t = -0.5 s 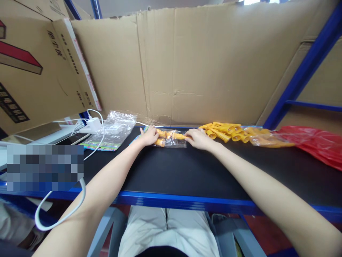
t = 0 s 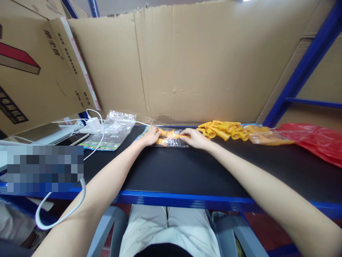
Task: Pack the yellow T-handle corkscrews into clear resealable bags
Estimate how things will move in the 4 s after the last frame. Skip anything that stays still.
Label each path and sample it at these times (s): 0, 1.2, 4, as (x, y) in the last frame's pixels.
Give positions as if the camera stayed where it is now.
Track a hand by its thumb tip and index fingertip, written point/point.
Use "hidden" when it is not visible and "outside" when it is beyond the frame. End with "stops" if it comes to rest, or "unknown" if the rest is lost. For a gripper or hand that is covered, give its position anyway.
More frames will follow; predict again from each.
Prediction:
left hand: (160, 131)/(159, 130) (158, 132)/(157, 129) (168, 130)/(167, 130)
right hand: (181, 137)/(179, 137) (189, 135)/(186, 136) (179, 139)/(176, 138)

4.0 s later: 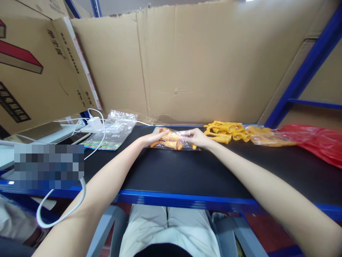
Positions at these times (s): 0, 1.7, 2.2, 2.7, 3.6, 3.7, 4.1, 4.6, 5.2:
clear resealable bag with colorful header: (172, 140) (172, 140) (170, 139) (163, 147) (171, 154) (171, 154) (173, 156) (176, 153) (177, 155)
right hand: (180, 139)/(177, 138) (180, 138)/(187, 145) (184, 133)/(183, 140) (186, 135)/(186, 137) (188, 132)/(187, 133) (188, 131)/(187, 132) (188, 129)/(187, 129) (190, 132)/(189, 132) (187, 136)/(186, 135)

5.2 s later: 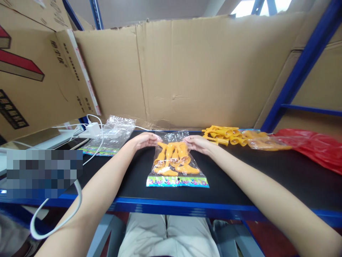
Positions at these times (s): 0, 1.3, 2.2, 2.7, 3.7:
clear resealable bag with colorful header: (175, 160) (173, 160) (164, 159) (162, 156) (169, 163)
left hand: (159, 139)/(159, 138) (153, 143)/(159, 144) (150, 141)/(155, 143) (148, 139)/(153, 142) (159, 137)/(165, 141)
right hand: (185, 141)/(184, 140) (188, 145)/(189, 145) (192, 140)/(191, 142) (192, 138)/(190, 138) (178, 143)/(178, 150)

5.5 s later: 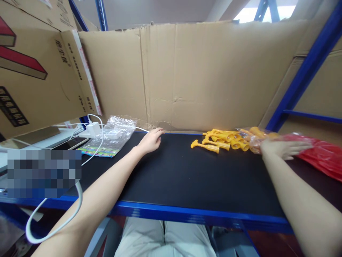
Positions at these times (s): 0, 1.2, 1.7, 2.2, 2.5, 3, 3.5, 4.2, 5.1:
clear resealable bag with colorful header: hidden hidden (113, 134) (113, 132) (114, 131) (131, 112) (165, 138) (165, 139) (161, 139)
left hand: (159, 139)/(166, 134) (152, 139)/(154, 131) (133, 142)/(130, 134) unknown
right hand: (275, 136)/(306, 136) (247, 134)/(254, 131) (198, 135)/(198, 131) (193, 144)/(189, 142) (193, 146)/(189, 142) (193, 146)/(189, 142) (193, 145)/(189, 142) (194, 146)/(191, 139) (207, 145)/(209, 143)

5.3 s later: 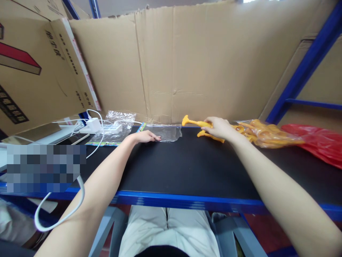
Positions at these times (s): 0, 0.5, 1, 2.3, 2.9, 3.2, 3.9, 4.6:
clear resealable bag with colorful header: (161, 132) (162, 133) (150, 133) (163, 136) (171, 136) (176, 139) (175, 138) (161, 134)
yellow T-handle corkscrew: (197, 123) (192, 139) (185, 139) (172, 139) (174, 138) (172, 142) (167, 141) (167, 145)
left hand: (154, 141)/(162, 142) (156, 139)/(161, 140) (171, 137)/(167, 136) (154, 130)/(152, 127) (154, 137)/(156, 132) (157, 138)/(160, 133) (156, 135)/(158, 130) (148, 138)/(154, 130)
right hand: (203, 129)/(204, 126) (198, 140)/(198, 139) (195, 145)/(191, 139) (181, 144)/(181, 139) (188, 142)/(184, 138) (190, 144)/(183, 141) (181, 143)/(177, 138) (205, 132)/(205, 131)

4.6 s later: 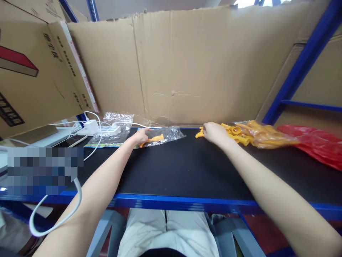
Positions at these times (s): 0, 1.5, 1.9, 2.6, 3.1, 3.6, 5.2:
clear resealable bag with colorful header: (159, 136) (175, 144) stops
yellow T-handle corkscrew: (203, 133) (187, 141) (186, 142) (173, 139) (172, 137) stops
left hand: (146, 140)/(153, 132) (166, 142)/(169, 136) (166, 139)/(167, 134) (161, 127)/(166, 130) (161, 127)/(167, 132) (161, 126)/(168, 133) (168, 132)/(169, 136)
right hand: (203, 133)/(203, 132) (192, 144)/(193, 146) (192, 137)/(193, 139) (184, 142)/(182, 138) (180, 142)/(180, 134) (181, 144)/(178, 133) (181, 149)/(175, 147)

